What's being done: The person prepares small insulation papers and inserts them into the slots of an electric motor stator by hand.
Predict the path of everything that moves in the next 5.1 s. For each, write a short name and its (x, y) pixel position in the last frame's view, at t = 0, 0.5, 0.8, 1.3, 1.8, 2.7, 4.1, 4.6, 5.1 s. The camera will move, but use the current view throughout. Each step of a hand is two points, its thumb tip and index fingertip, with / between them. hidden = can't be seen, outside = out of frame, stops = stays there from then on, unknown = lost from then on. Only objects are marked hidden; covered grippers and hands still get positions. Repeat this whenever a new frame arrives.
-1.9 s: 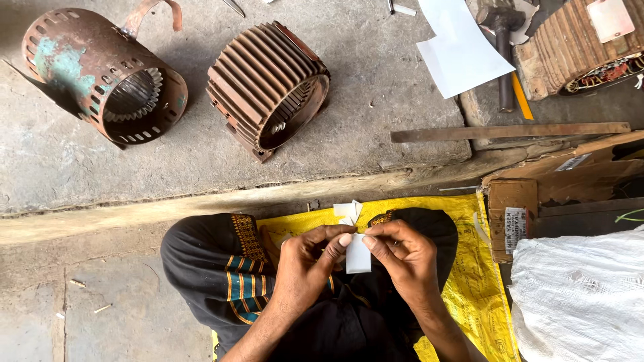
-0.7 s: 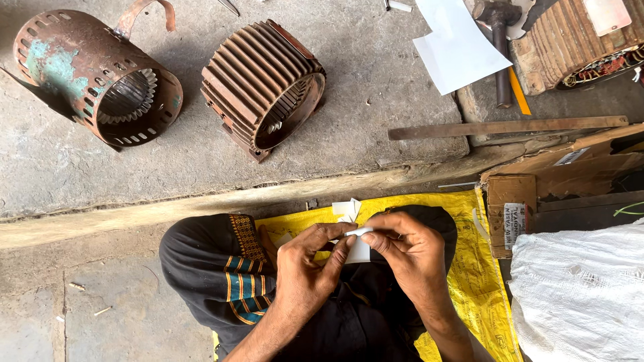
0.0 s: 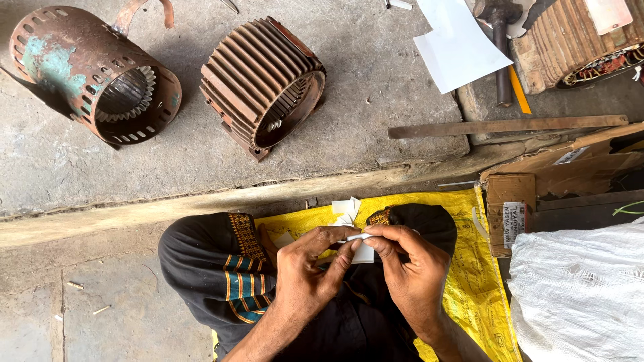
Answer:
small white insulation paper: (361, 248) (359, 255) (359, 251) (357, 254) (360, 258) (363, 258) (360, 324) (371, 279) (365, 220)
left hand: (355, 248)/(353, 234) (351, 249)/(352, 236) (348, 248)/(348, 231) (347, 249)/(349, 232) (346, 252)/(350, 235) (354, 253)/(353, 241) (346, 307)/(358, 304) (358, 282)/(360, 272) (359, 332)/(370, 331)
right hand: (368, 240)/(373, 228) (368, 242)/(369, 235) (369, 243)/(371, 238) (368, 245)/(370, 230) (369, 246)/(371, 234) (369, 247)/(373, 238) (374, 303)/(378, 302) (371, 281)/(380, 269) (383, 329)/(391, 336)

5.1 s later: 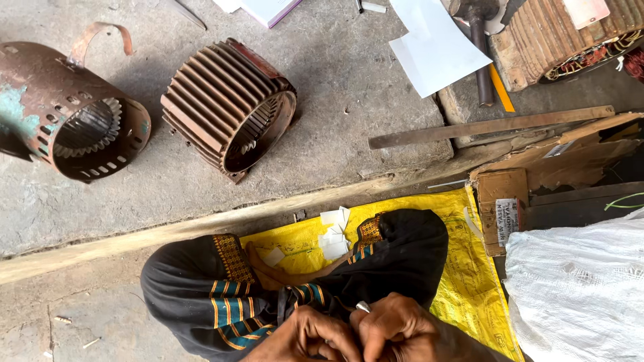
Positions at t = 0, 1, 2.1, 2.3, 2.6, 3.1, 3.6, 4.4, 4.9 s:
small white insulation paper: (347, 241) (339, 156) (350, 159) (349, 159) (346, 158) (349, 157) (343, 157) (329, 158) (330, 159)
long steel ruler: (491, 126) (491, 126) (469, 126) (468, 127) (464, 127) (463, 124) (457, 119) (442, 113) (442, 113)
torn cardboard box: (553, 179) (553, 179) (553, 179) (553, 179) (553, 179) (553, 179) (553, 179) (532, 160) (544, 160)
left hand: outside (330, 171)/(341, 154) (355, 186)/(359, 160) (356, 186)/(358, 160) (356, 187)/(356, 159) (357, 190)/(358, 158) (346, 192)/(348, 161) (336, 186)/(338, 159) (336, 188)/(337, 158)
right hand: outside (392, 152)/(392, 141) (362, 144)/(362, 136) (361, 149)/(360, 142) (358, 153)/(359, 148) (362, 150)/(356, 144) (345, 141)/(338, 135) (446, 181)/(441, 170) (442, 187)/(452, 193)

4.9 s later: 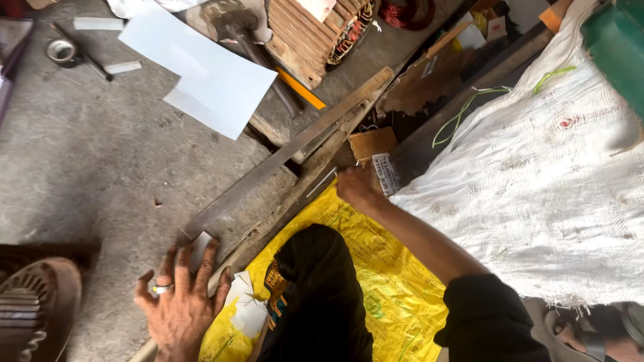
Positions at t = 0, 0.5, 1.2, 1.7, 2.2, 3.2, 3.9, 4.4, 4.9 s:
long steel ruler: (289, 151) (289, 151) (297, 181) (279, 170) (268, 170) (237, 121) (237, 121) (237, 121) (257, 163)
ribbed wound stator with pale label: (317, 30) (317, 30) (317, 30) (317, 30) (317, 30) outside outside outside outside
torn cardboard box: (402, 123) (422, 116) stops
right hand: (335, 187)/(347, 187) (233, 222)/(227, 209) (224, 222)/(213, 212) (225, 232)/(206, 236) (223, 224)/(211, 232) (303, 65)/outside (327, 48)/outside (317, 37)/outside (233, 225)/(218, 207)

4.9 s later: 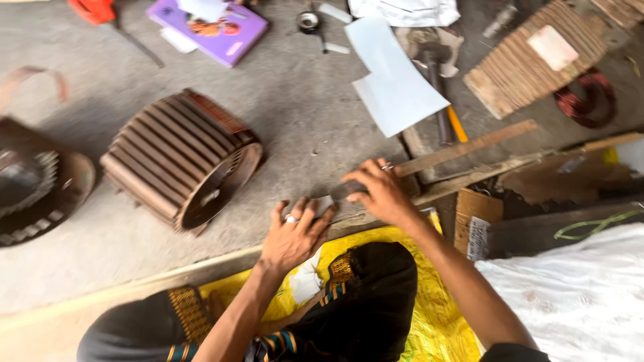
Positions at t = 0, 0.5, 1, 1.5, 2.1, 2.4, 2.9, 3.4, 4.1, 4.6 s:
long steel ruler: (438, 157) (437, 169) (435, 157) (430, 158) (426, 155) (423, 145) (448, 170) (427, 170) (407, 159) (447, 197)
left hand: (329, 229)/(334, 205) (331, 233)/(337, 210) (336, 233)/(341, 209) (332, 233)/(338, 210) (332, 232)/(338, 209) (335, 233)/(339, 206) (327, 237)/(328, 213) (329, 238)/(325, 208) (331, 236)/(327, 206) (327, 238)/(322, 211)
right hand: (350, 200)/(346, 181) (337, 207)/(339, 192) (340, 200)/(343, 194) (336, 193)/(341, 185) (337, 201)/(344, 192) (341, 195)/(343, 189) (344, 192)/(350, 183) (333, 200)/(340, 191) (336, 191)/(334, 185) (335, 198)/(333, 191)

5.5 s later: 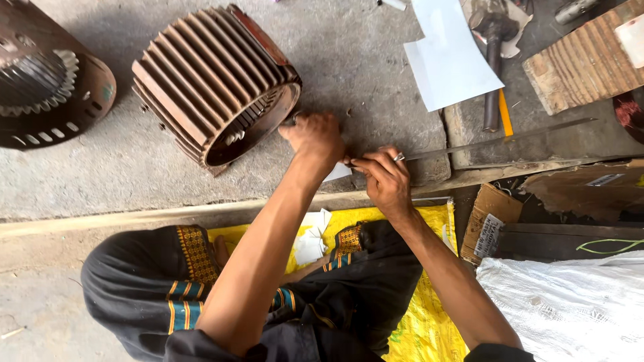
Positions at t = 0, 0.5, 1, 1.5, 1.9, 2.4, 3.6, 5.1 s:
long steel ruler: (471, 145) (465, 142) (474, 141) (464, 142) (464, 142) (466, 142) (472, 145) (500, 145)
left hand: (345, 161)/(327, 124) (337, 149)/(327, 131) (333, 134)/(328, 121) (337, 144)/(329, 127) (333, 142)/(329, 129) (341, 158)/(326, 122) (340, 150)/(330, 125) (326, 195)/(344, 183)
right hand: (365, 165)/(358, 160) (365, 170)/(351, 164) (376, 170)/(358, 168) (364, 162)/(356, 159) (368, 169)/(353, 164) (374, 176)/(357, 173) (355, 168)/(350, 162) (396, 157)/(383, 149)

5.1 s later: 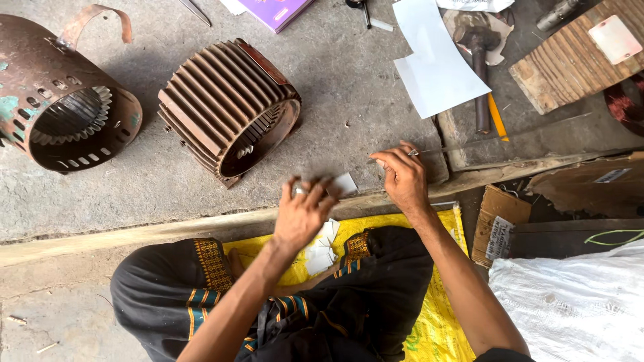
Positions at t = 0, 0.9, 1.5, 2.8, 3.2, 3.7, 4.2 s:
small white insulation paper: (343, 185) (320, 173) (327, 174) hidden (325, 218) (320, 224) (323, 232)
long steel ruler: (481, 140) (448, 141) (441, 145) (462, 166) (482, 156) stops
left hand: (325, 201)/(340, 188) (320, 192)/(321, 166) (321, 192)/(326, 160) (313, 199)/(320, 179) (314, 226)/(322, 224) (304, 219)/(317, 218) (324, 223)/(328, 210)
right hand: (387, 160)/(373, 154) (350, 162)/(342, 162) (351, 168)/(340, 166) (369, 199)/(345, 190) (364, 188)/(358, 179) (332, 211)/(329, 206) (336, 224)/(343, 207)

